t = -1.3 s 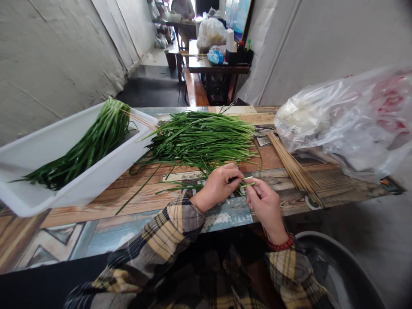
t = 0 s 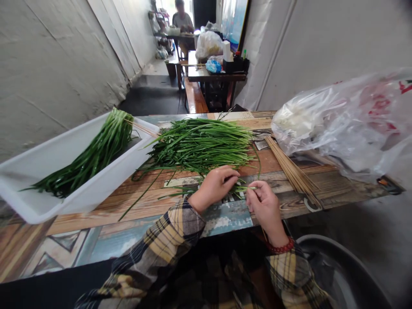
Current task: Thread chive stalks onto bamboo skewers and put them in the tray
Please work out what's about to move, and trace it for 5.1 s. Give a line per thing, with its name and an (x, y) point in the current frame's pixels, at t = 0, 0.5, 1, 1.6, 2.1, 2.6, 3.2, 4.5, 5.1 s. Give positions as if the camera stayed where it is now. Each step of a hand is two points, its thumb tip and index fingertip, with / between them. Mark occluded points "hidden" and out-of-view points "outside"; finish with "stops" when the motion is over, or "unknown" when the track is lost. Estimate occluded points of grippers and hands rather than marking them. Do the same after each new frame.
left hand: (238, 179)/(242, 180) (236, 178)/(235, 181) (239, 181)/(240, 183) (243, 182)/(245, 185) (243, 181)/(245, 184) (243, 183)/(246, 185) (244, 183)/(247, 186) (243, 184)/(246, 187) (243, 185)/(246, 189)

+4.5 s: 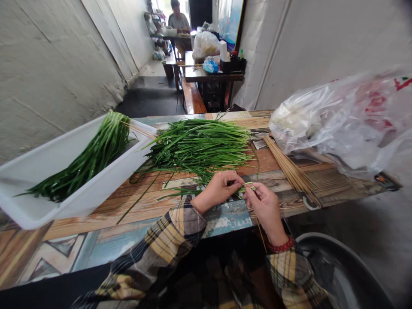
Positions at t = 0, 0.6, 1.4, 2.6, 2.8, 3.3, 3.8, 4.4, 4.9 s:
bamboo skewer with threaded chives: (243, 191) (244, 190) (245, 185) (235, 203) (233, 210) (235, 201) (234, 201) (233, 203) (234, 198)
left hand: (241, 184)/(245, 187) (241, 185)/(244, 189) (242, 182)/(241, 189) (232, 180)/(236, 181) (232, 188)/(235, 190) (230, 179)/(233, 181) (228, 174)/(233, 174) (227, 178)/(230, 181) (224, 170)/(224, 170)
right hand: (246, 188)/(245, 187) (246, 188)/(247, 184) (254, 186)/(249, 184) (240, 207)/(241, 216) (238, 214)/(239, 223) (240, 206)/(241, 215) (239, 206)/(240, 215) (238, 207)/(240, 215) (240, 203)/(240, 211)

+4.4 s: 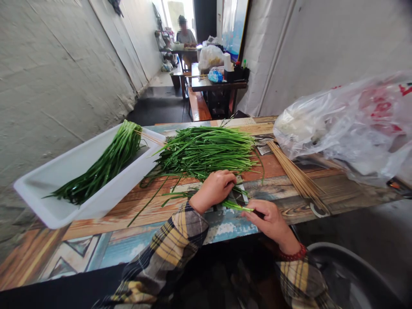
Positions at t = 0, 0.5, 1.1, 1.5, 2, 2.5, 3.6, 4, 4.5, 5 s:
bamboo skewer with threaded chives: (239, 208) (239, 203) (237, 196) (242, 192) (244, 190) (245, 191) (245, 192) (246, 193) (247, 191) (240, 192)
chive stalk: hidden hidden hidden (245, 177) (244, 179) (247, 182) (248, 183) (249, 185) (250, 187) hidden
left hand: (233, 183)/(236, 185) (230, 175)/(230, 175) (227, 168)/(228, 170) (240, 181)/(242, 181) (241, 179)/(243, 183) (243, 182)/(244, 185) (244, 184)/(246, 188) (245, 186)/(246, 191) (245, 187)/(249, 192) (230, 169)/(235, 170)
right hand: (244, 212)/(246, 220) (246, 208)/(246, 216) (247, 200)/(244, 206) (247, 194)/(244, 201) (250, 194)/(249, 184) (249, 190)/(247, 185) (250, 192)/(247, 187) (251, 192)/(251, 179) (251, 191)/(252, 185) (250, 191)/(251, 189)

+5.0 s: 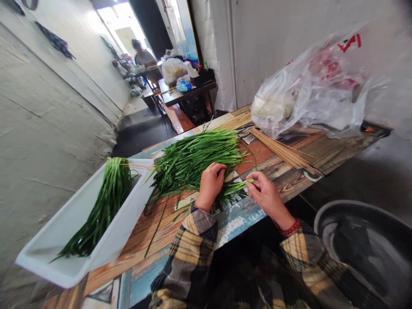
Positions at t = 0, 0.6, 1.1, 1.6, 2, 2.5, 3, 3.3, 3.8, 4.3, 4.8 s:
chive stalk: hidden hidden hidden (230, 170) (241, 175) (242, 174) (244, 174) (244, 174) (244, 174) (244, 176) (247, 178)
left hand: (223, 170)/(228, 169) (215, 166)/(216, 165) (225, 171)/(227, 170) (226, 170)/(228, 173) (236, 176)/(240, 174) (239, 177)/(242, 177) (240, 178)/(245, 177) (239, 178)/(244, 177) (240, 178)/(245, 177) (240, 179)/(243, 178) (241, 181)/(246, 183)
right hand: (247, 183)/(247, 180) (246, 183)/(245, 181) (245, 183)/(245, 181) (245, 183)/(245, 181) (247, 182)/(244, 179) (247, 182)/(244, 180) (247, 182)/(243, 179) (247, 182)/(243, 180) (247, 182)/(243, 179) (247, 182)/(245, 172) (248, 181)/(248, 178)

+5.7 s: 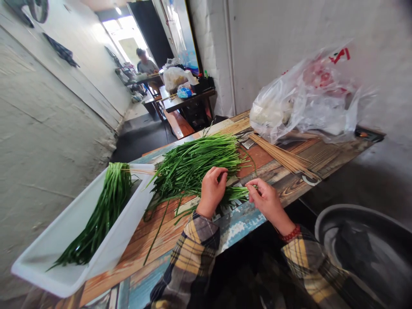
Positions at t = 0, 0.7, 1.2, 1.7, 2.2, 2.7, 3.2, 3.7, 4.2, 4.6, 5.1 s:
chive stalk: hidden (240, 178) (246, 181) stops
left hand: (226, 174)/(230, 172) (235, 179)/(236, 181) (240, 184)/(245, 184) (242, 181)/(244, 184) stops
right hand: (248, 186)/(247, 189) (247, 187)/(245, 188) (248, 185)/(245, 185) (248, 186)/(245, 186) (248, 186)/(245, 184) (248, 186)/(246, 184) (248, 186)/(246, 184) (249, 187)/(247, 179) (248, 187)/(247, 180) (248, 186)/(245, 185) (248, 186)/(245, 185)

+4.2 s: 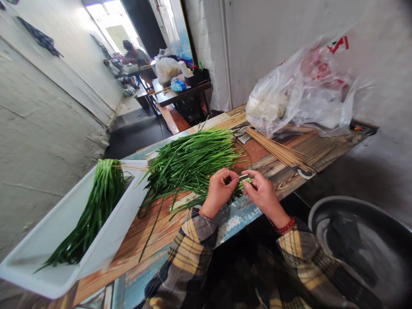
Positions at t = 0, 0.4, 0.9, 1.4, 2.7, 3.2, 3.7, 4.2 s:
right hand: (243, 182)/(242, 175) (243, 181)/(240, 180) (243, 181)/(240, 180) (243, 182)/(240, 181) (243, 181)/(240, 182) (243, 182)/(241, 179) (244, 181)/(243, 175) (251, 177)/(245, 178)

